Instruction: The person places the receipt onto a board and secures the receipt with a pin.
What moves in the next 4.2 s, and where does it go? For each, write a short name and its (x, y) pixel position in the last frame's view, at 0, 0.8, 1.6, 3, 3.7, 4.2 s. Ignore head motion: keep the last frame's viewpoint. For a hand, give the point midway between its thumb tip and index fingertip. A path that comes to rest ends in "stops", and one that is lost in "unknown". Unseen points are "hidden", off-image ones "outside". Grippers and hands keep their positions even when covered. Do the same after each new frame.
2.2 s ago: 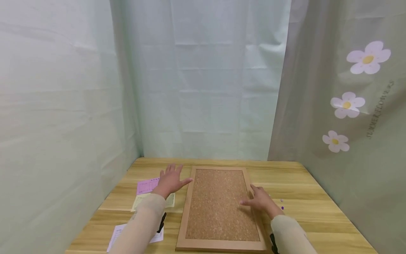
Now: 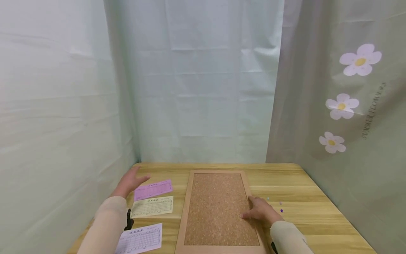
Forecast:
pink receipt: (154, 189) (154, 189) (154, 189) (153, 188) (151, 187) (154, 179)
left hand: (137, 172) (131, 176) (130, 185) (131, 190) (129, 188) (132, 178)

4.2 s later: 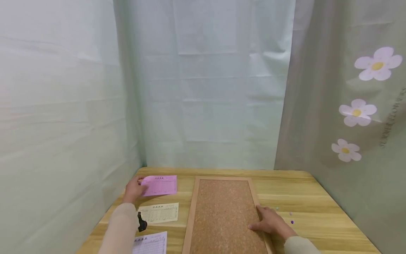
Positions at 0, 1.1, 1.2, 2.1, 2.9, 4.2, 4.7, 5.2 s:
pink receipt: (159, 186) (163, 172) (165, 171) (211, 172) (226, 193) (227, 198) stops
left hand: (137, 183) (151, 171) (155, 169) (199, 171) (208, 188) (206, 196) (205, 198) (204, 201)
right hand: (246, 216) (246, 215) (246, 215) (246, 215) (245, 214) (228, 213) stops

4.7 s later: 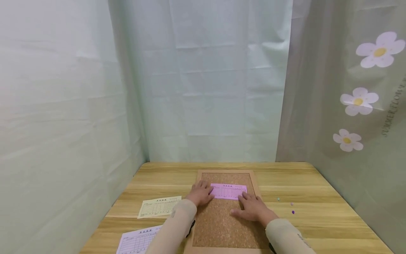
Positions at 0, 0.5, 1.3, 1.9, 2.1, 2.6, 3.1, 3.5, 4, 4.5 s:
right hand: (229, 205) (230, 206) (231, 205) (248, 191) (259, 187) (281, 187) (286, 193) (282, 193) (282, 196) (284, 198)

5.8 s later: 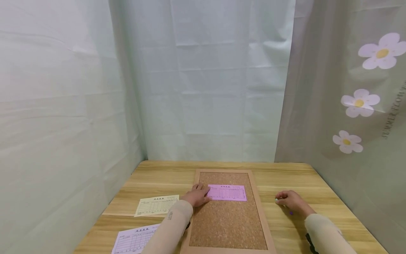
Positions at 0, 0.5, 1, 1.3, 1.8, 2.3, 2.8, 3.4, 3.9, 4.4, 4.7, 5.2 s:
light green push pin: (276, 200) (276, 200) (276, 200) (276, 200) (273, 190) (266, 184) (254, 181) (243, 180) (239, 180) (234, 180) (232, 181) (230, 181)
right hand: (270, 201) (269, 201) (269, 201) (270, 201) (268, 191) (260, 185) (248, 182) (237, 182) (233, 182) (227, 181) (226, 182) (223, 183)

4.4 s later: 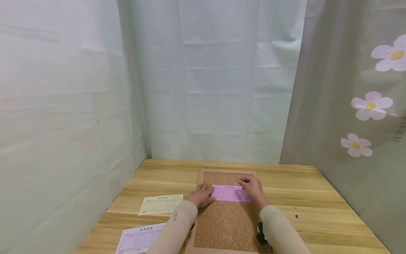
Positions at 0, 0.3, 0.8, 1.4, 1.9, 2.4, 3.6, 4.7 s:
light green push pin: (239, 181) (237, 182) (234, 182) (231, 182) (230, 185) stops
right hand: (232, 182) (230, 183) (227, 184) (225, 184) (224, 187) stops

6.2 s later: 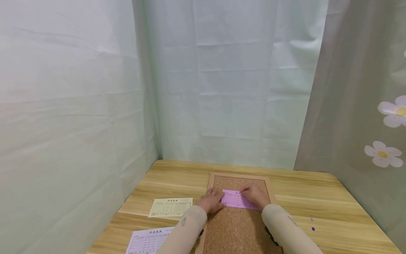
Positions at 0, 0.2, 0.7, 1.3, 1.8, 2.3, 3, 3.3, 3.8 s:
left hand: (218, 200) (218, 200) (217, 199) (208, 204) (199, 194) (192, 191) (166, 190) (156, 192) (147, 199)
right hand: (235, 194) (237, 194) (242, 198) (253, 202) (261, 202) (262, 210) (262, 219) stops

